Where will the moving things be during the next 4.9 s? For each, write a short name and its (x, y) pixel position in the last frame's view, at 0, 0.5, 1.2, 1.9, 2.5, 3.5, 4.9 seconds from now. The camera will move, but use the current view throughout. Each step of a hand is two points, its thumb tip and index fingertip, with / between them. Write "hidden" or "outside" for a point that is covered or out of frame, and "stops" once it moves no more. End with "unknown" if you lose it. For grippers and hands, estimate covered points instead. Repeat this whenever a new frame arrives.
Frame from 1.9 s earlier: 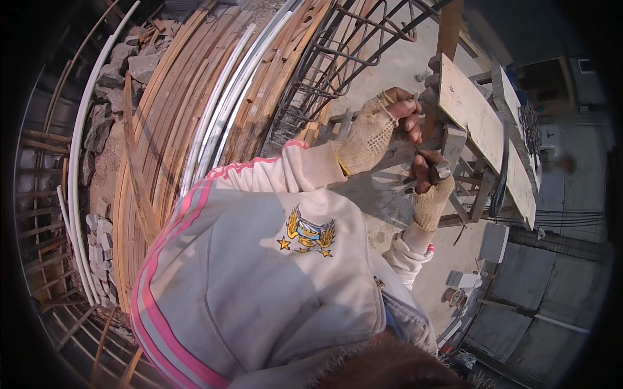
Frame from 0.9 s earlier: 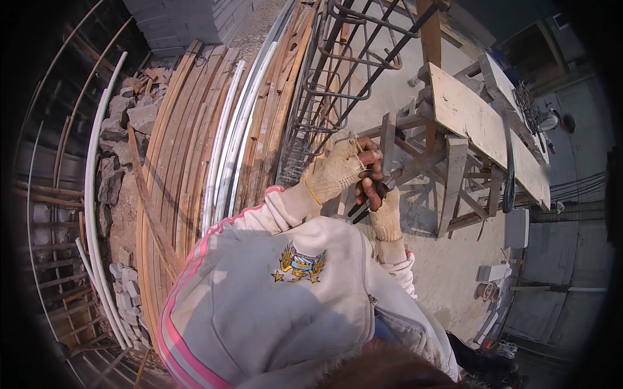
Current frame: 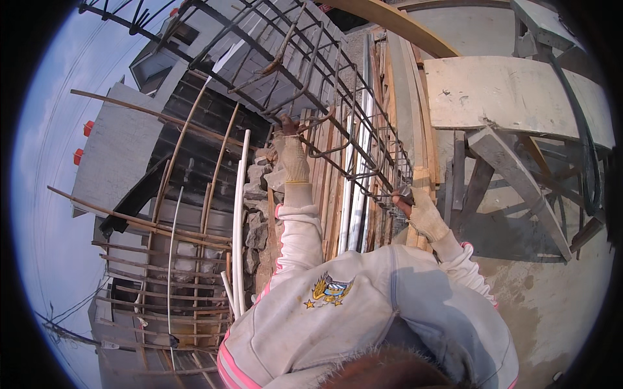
steel pincers with orange-banded handle: (403, 197) (418, 196) (440, 198) (405, 163) (380, 123) (354, 92) (348, 58)
left hand: (285, 119)/(290, 120) (287, 127)/(291, 128) (288, 132)/(294, 130) (273, 137)/(297, 134) (284, 122)/(301, 120) (272, 97)/(290, 96) (234, 129)/(246, 127)
right hand: (395, 198)/(397, 195) (413, 197)/(416, 198) (437, 198)/(437, 195) (400, 160)/(403, 161) (365, 108)/(367, 106) (326, 64)/(335, 71) (295, 0)/(312, 12)

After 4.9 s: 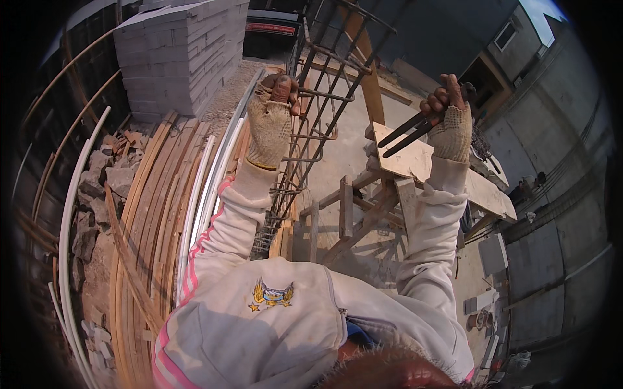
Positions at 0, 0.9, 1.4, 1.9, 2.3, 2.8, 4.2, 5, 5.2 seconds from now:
steel pincers with orange-banded handle: (431, 116) (371, 90) (373, 86) (391, 151) (396, 129) (353, 113) (324, 96) (326, 86) (328, 84)
thin piece of tie wire: hidden hidden hidden (364, 111) (338, 109) hidden hidden (277, 82) (278, 84)
left hand: (282, 77)/(292, 86) (291, 42)/(297, 30) (284, 29)/(291, 30) (357, 121)/(364, 130) (335, 108)/(340, 114) (289, 97)/(291, 96) (288, 92)/(296, 89) (274, 79)/(279, 81) (268, 76)/(274, 81)
right hand: (446, 80)/(434, 84) (399, 114)/(400, 101) (390, 105)/(394, 99) (351, 150)/(352, 140) (360, 135)/(358, 136) (358, 134)/(356, 137) (322, 114)/(323, 118) (310, 102)/(316, 106) (307, 99)/(310, 103)

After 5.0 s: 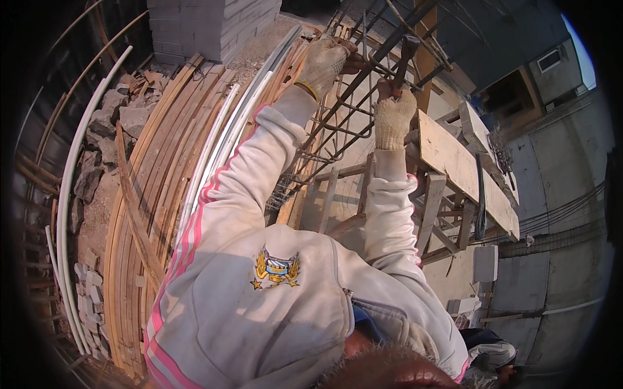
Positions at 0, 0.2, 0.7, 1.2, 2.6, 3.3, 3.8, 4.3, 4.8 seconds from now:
steel pincers with orange-banded handle: (401, 70) (405, 70) (399, 70) (391, 68) (393, 72) (367, 73) (341, 59) (384, 71) (367, 81)
thin piece of tie wire: (352, 51) (355, 53) (349, 50) (385, 66) (363, 58) (361, 62) (364, 60) stops
left hand: (351, 47)/(355, 50) (347, 42)/(351, 49) (345, 44)/(347, 48) (377, 62)/(383, 55) (348, 52)/(354, 45) (354, 60)/(352, 56) (368, 50)/(361, 44) (366, 59)/(354, 60) (355, 58)/(352, 54)
right hand: (382, 82)/(384, 86) (381, 78)/(380, 82) (375, 79)/(374, 83) (369, 76)/(367, 75) (368, 73)/(367, 75) (344, 79)/(344, 74) (326, 74)/(326, 69) (367, 73)/(366, 72) (346, 72)/(345, 77)

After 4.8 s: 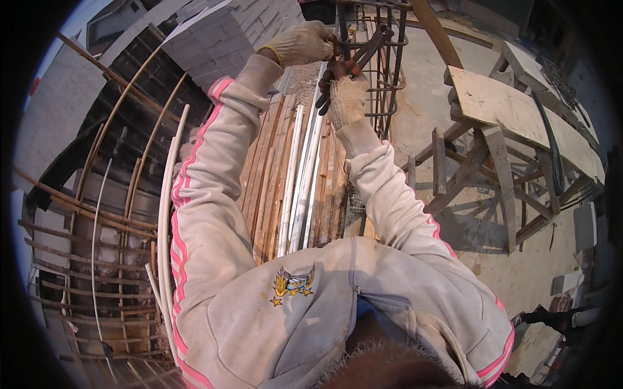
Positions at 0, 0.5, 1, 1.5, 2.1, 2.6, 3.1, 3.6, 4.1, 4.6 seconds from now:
steel pincers with orange-banded handle: (357, 61) (362, 81) (334, 95) (329, 95) (325, 97) (312, 95) (296, 79) (300, 67) (303, 83) (313, 80)
left hand: (327, 48)/(330, 46) (336, 64)/(341, 58) (324, 70)/(330, 64) (321, 72)/(327, 65) (302, 134)/(313, 130) (300, 146)/(300, 149) (254, 124)/(250, 106) (265, 93)/(263, 75) (281, 122)/(282, 117) (281, 123)/(275, 109)
right hand: (334, 63)/(337, 67) (342, 91)/(344, 95) (328, 100)/(318, 98) (318, 93)/(311, 99) (316, 94)/(309, 105) (315, 86)/(302, 101) (285, 59)/(278, 77) (284, 52)/(284, 59) (287, 82)/(278, 87) (290, 72)/(291, 83)

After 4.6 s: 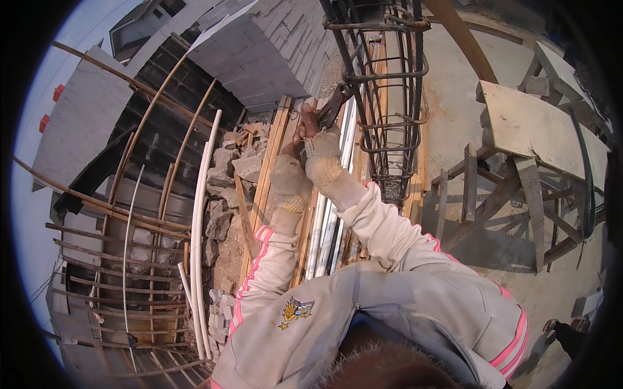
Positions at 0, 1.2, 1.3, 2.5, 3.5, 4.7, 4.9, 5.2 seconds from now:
steel pincers with orange-banded handle: (325, 115) (318, 120) (322, 118) (317, 129) (340, 140) (348, 138) (347, 140) (342, 139)
left hand: (296, 160)/(289, 146) (315, 168)/(304, 150) (313, 174)/(304, 153) (301, 185)/(289, 171) (269, 182)/(272, 167) (350, 191)/(330, 164) (340, 189)/(330, 170) (317, 180)/(317, 168)
right hand: (297, 110)/(301, 120) (305, 112)/(301, 125) (306, 114)/(302, 127) (308, 116)/(301, 136) (348, 128)/(321, 132) (335, 115)/(332, 118) stops

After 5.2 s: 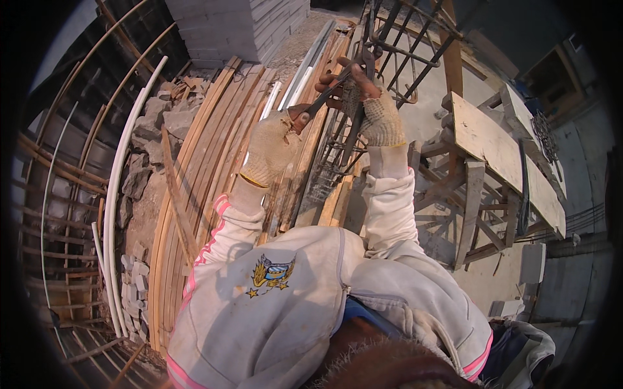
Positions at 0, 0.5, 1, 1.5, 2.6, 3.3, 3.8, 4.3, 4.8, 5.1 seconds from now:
steel pincers with orange-banded handle: (347, 89) (350, 97) (360, 105) (349, 97) (411, 89) (409, 163) (405, 192) (413, 202) (429, 205) (430, 203)
left hand: (304, 122)/(304, 111) (317, 126)/(320, 118) (335, 139)/(331, 134) (303, 119)/(304, 114) (317, 127)/(321, 117) (347, 141)/(358, 127) (263, 28)/outside (276, 124)/(275, 108) (343, 140)/(352, 126) (232, 122)/(220, 113)
right hand: (358, 65)/(338, 66) (360, 65)/(340, 68) (366, 64)/(353, 80) (360, 69)/(338, 67) (427, 86)/(418, 70) (414, 146)/(407, 152) (402, 180)/(398, 186) (409, 194)/(405, 199) (427, 199)/(419, 199) (429, 198)/(420, 198)

